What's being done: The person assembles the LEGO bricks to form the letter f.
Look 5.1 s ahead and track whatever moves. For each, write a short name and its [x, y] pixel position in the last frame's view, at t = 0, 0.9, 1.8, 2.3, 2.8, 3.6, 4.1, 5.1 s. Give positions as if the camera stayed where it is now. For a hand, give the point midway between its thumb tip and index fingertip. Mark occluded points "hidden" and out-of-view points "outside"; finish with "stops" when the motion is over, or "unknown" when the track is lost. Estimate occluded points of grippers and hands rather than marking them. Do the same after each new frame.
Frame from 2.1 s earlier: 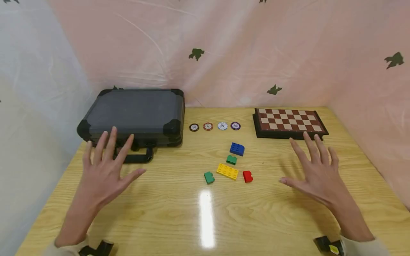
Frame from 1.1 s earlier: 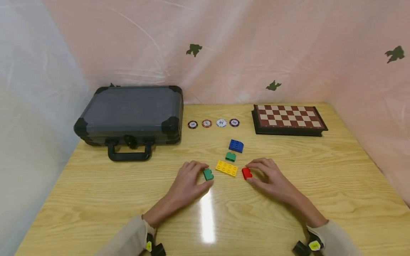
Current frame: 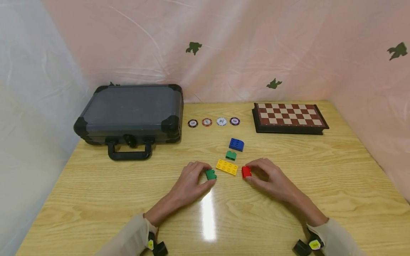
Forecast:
small red LEGO brick: [246, 171] [242, 172] [226, 175] [220, 175] [219, 174] stops
right hand: [248, 173] [244, 173] [226, 176] [220, 177] [218, 175] stops

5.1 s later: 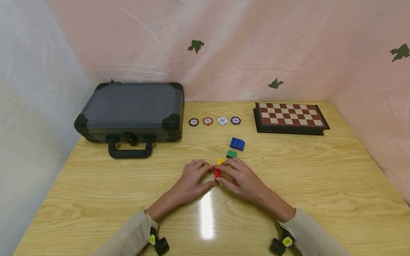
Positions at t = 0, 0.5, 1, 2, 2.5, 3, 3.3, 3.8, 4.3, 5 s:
long yellow LEGO plate: [221, 161] [221, 161] [221, 161] [227, 166] [228, 165] [230, 160] [229, 160] [222, 167] [218, 172] [219, 172]
right hand: [216, 174] [224, 169] [234, 167] [232, 170] [234, 168] [238, 163] [236, 164] [231, 168] [228, 172] [228, 173]

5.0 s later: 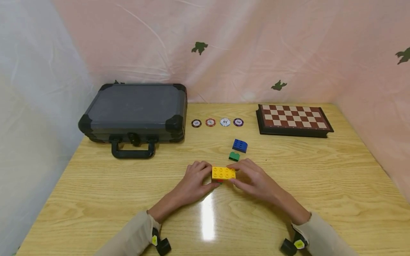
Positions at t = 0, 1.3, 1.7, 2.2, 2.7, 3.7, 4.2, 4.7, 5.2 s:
right hand: [231, 175] [230, 176] [230, 175] [241, 161] [240, 158] [236, 158] [235, 161] stops

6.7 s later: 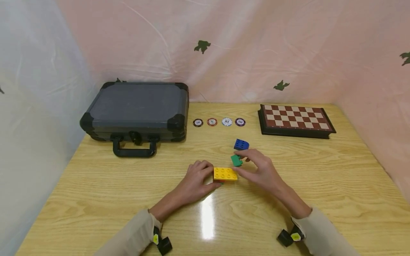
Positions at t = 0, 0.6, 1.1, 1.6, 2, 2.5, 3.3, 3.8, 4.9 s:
small green LEGO brick: [236, 161] [229, 167] [226, 171] stops
right hand: [235, 162] [228, 168] [224, 173] [223, 173] [222, 173] [222, 174] [238, 151] [242, 145] [239, 150]

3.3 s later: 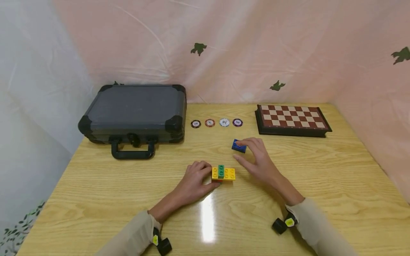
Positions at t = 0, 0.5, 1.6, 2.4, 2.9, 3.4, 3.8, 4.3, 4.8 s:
long yellow LEGO plate: [226, 174] [225, 174] [225, 174] [217, 175] stops
blue curved LEGO brick: [239, 146] [239, 146] [234, 148] [228, 167] stops
right hand: [236, 151] [240, 145] [236, 150] [228, 168] stops

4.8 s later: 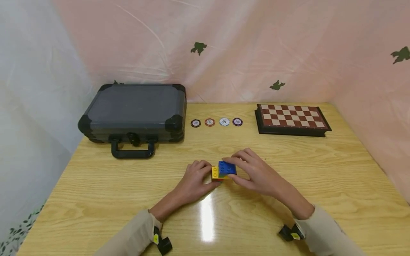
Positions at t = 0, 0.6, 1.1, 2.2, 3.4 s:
small green LEGO brick: hidden hidden hidden [220, 179] [221, 166]
small red LEGO brick: hidden hidden hidden [221, 173] [220, 158]
long yellow LEGO plate: [217, 174] [217, 174] [217, 174] [224, 167] [223, 154]
small green LEGO brick: hidden hidden hidden [221, 163] [220, 150]
blue curved LEGO brick: [227, 168] [227, 168] [228, 169] [227, 156] [224, 146]
left hand: [218, 180] [219, 180] [219, 176] [215, 166] [215, 153]
right hand: [227, 168] [234, 171] [234, 174] [234, 167] [231, 155]

